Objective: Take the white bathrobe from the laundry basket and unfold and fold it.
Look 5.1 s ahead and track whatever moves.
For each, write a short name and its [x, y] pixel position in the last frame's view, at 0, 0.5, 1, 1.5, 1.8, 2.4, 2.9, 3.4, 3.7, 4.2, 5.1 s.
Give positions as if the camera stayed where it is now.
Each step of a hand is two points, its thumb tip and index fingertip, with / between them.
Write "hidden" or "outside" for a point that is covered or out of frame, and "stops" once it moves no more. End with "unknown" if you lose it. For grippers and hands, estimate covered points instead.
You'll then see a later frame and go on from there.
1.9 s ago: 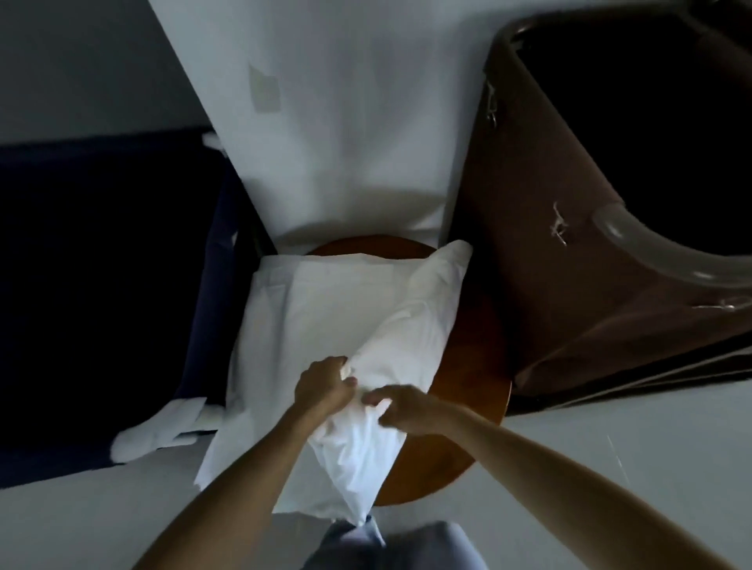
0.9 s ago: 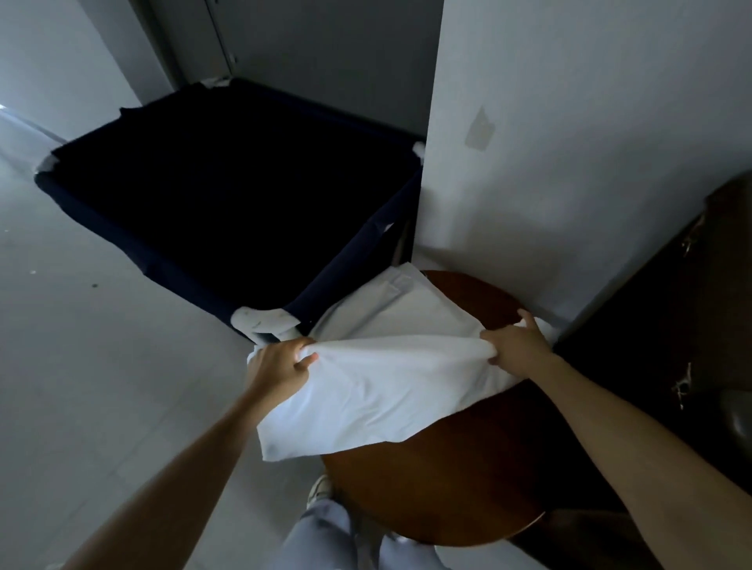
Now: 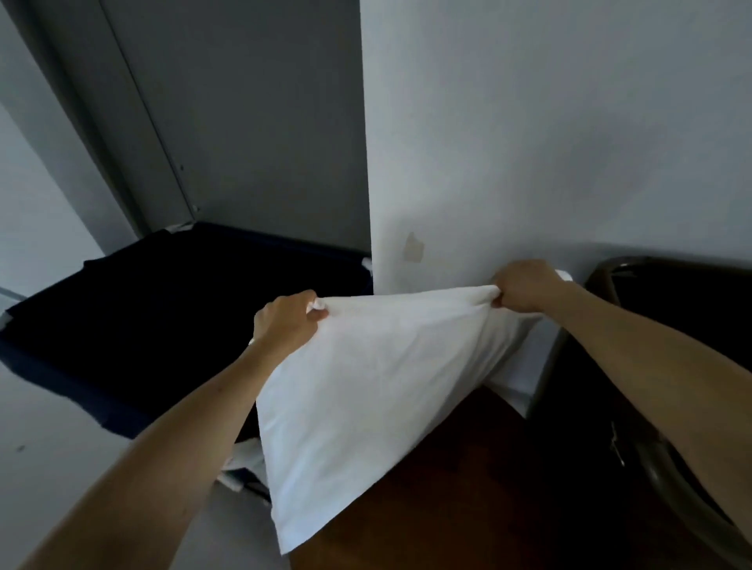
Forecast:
white bathrobe: [376, 382] [443, 337] [439, 322] [396, 440] [357, 540] [386, 479] [436, 309] [393, 498] outside [391, 561] [426, 458]
left hand: [324, 306]/[316, 303] [358, 217]/[358, 224] [360, 219]/[358, 215] [322, 330]/[317, 317] [285, 375]/[266, 362] [346, 277]/[342, 274] [364, 213]/[359, 217] [303, 410]/[308, 394] [274, 532]/[281, 514] [313, 456]/[321, 449] [420, 417]/[420, 401]
right hand: [488, 294]/[490, 287] [556, 228]/[569, 223] [580, 255]/[578, 241] [522, 396]/[544, 373] [533, 475]/[561, 450] [560, 353]/[581, 343] [576, 272]/[588, 263] [517, 545]/[528, 516] outside outside [486, 455]/[504, 436]

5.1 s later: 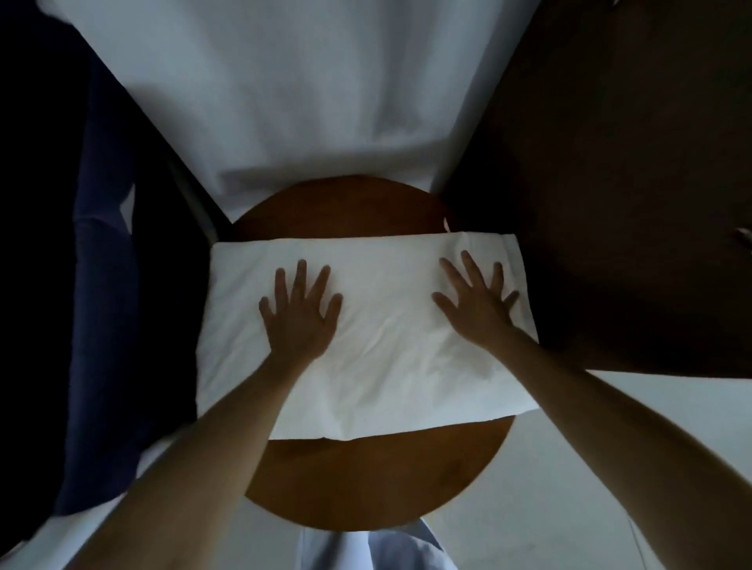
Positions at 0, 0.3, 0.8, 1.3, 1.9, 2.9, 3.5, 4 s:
white bathrobe: [368, 335] [365, 337] [361, 342] [366, 347] [352, 373] [318, 373] [321, 360] [342, 367]
left hand: [338, 296]/[323, 266] [329, 331]/[313, 296] [414, 361]/[391, 318] [465, 381]/[447, 345] [395, 354]/[400, 368] [361, 355]/[366, 364] [439, 368]/[401, 307] [463, 425]/[448, 368]
right hand: [434, 293]/[443, 257] [422, 316]/[443, 281] [465, 353]/[477, 315] [484, 375]/[515, 364] [407, 384]/[414, 367] [370, 363]/[373, 360] [397, 328]/[399, 337] [455, 354]/[453, 361]

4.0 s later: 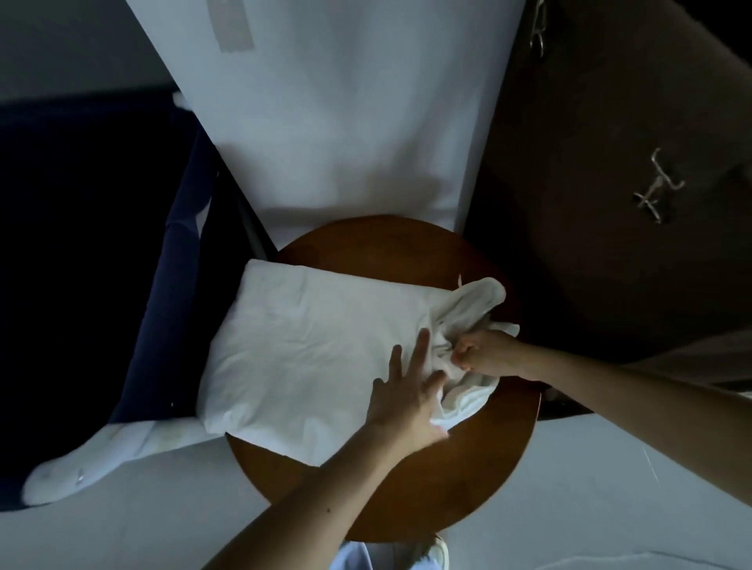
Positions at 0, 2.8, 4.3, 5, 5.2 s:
white bathrobe: [347, 358] [342, 377] [345, 415] [319, 406] [325, 397]
left hand: [459, 425]/[447, 369] [422, 355]/[402, 323] [239, 435]/[250, 444] [234, 433]/[180, 444] [265, 432]/[195, 439]
right hand: [455, 356]/[455, 366] [433, 349]/[434, 356] [389, 385]/[377, 334] [330, 381]/[307, 328] [337, 364]/[346, 290]

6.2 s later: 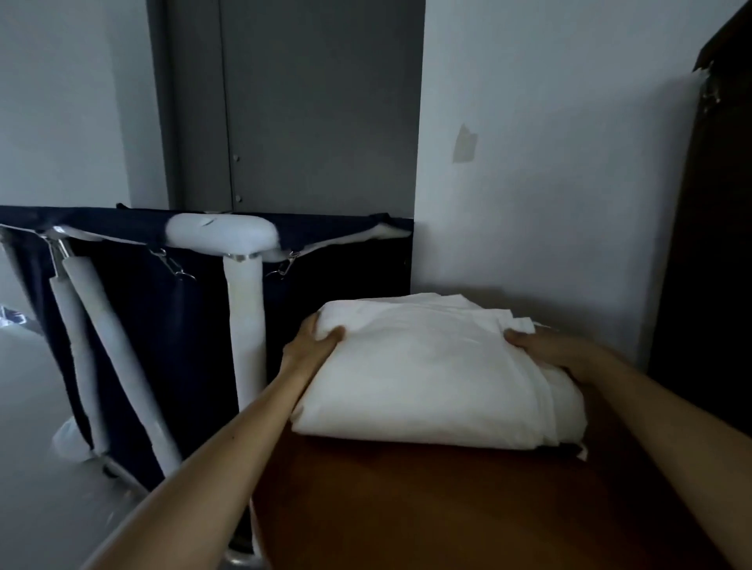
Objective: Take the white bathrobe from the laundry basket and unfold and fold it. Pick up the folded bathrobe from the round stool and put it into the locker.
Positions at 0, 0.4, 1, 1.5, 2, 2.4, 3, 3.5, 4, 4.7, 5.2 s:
white bathrobe: [437, 376] [437, 381] [444, 383] [441, 389] [447, 403] [491, 483] outside hidden hidden hidden hidden
left hand: [343, 328]/[314, 314] [353, 395]/[343, 361] [365, 361]/[316, 344] [407, 356]/[383, 331] [385, 369]/[337, 332] [396, 435]/[324, 373] outside/[292, 517] unknown
right hand: [505, 331]/[501, 334] [512, 350]/[514, 346] [508, 340]/[522, 339] [483, 349]/[497, 329] [522, 369]/[546, 357] [583, 440]/[584, 400] outside/[736, 520] unknown

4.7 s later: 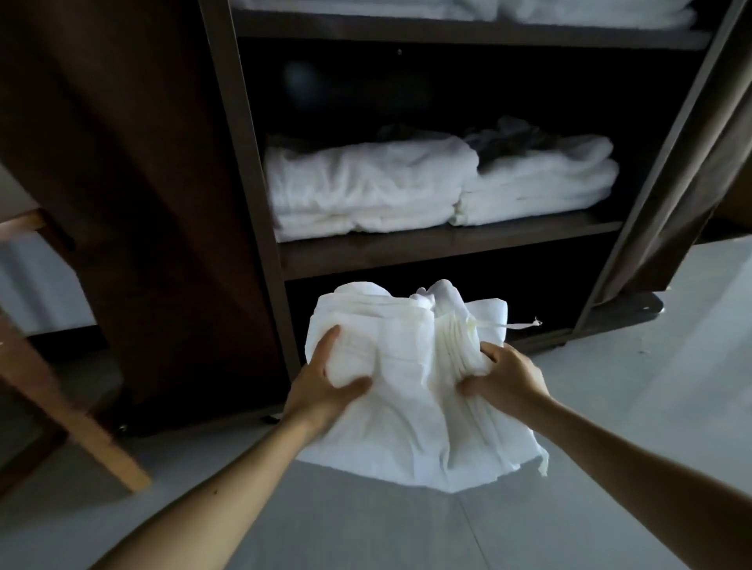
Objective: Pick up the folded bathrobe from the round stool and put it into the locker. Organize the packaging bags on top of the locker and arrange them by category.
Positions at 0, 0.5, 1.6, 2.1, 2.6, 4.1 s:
white bathrobe: [414, 388] [400, 328] [371, 318] [366, 316] [365, 308] [395, 267]
left hand: [370, 373]/[334, 321] [360, 326]/[332, 296] [326, 310]/[298, 326] [365, 312]/[349, 292] [359, 306]/[343, 289] [384, 202]/[361, 178]
right hand: [453, 388]/[467, 375] [432, 326]/[444, 318] [403, 300]/[406, 289] [383, 307]/[384, 287] [383, 303]/[384, 284] [400, 210]/[388, 193]

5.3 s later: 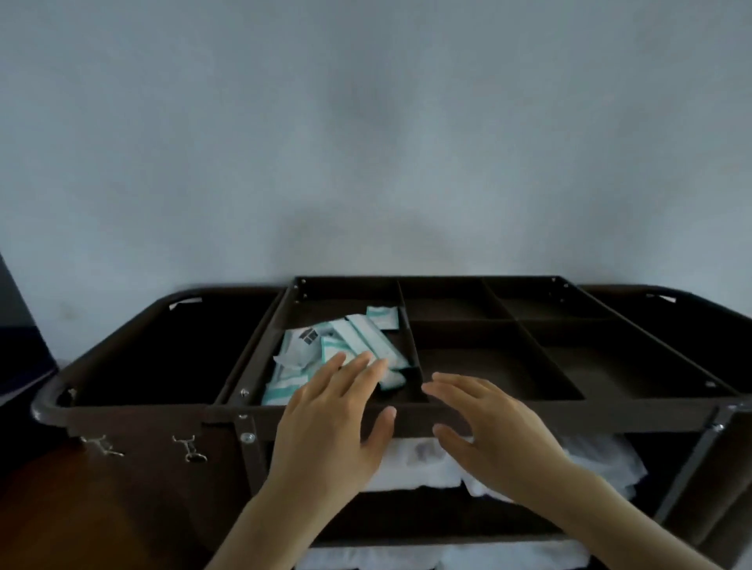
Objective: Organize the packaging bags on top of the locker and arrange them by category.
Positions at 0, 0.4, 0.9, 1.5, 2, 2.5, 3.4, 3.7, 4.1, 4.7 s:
bunch of long white-and-teal packets: [369, 346] [369, 346] [369, 346] [369, 346] [360, 333] [365, 321] [361, 313] [354, 305] [313, 305] [295, 311]
left hand: [391, 410]/[381, 373] [357, 354]/[352, 298] [362, 317]/[359, 278] [353, 306]/[354, 288] [340, 307]/[343, 293] [337, 310]/[341, 301] [327, 315]/[322, 325] [347, 289]/[356, 298] [319, 294]/[319, 288] [300, 296]/[298, 290]
right hand: [425, 416]/[408, 367] [382, 363]/[369, 322] [369, 323]/[364, 299] [373, 320]/[369, 308] [347, 347]/[359, 311] [370, 336]/[366, 307] [368, 332]/[364, 321] [353, 320]/[348, 312] [351, 314]/[351, 323] [316, 333]/[328, 298]

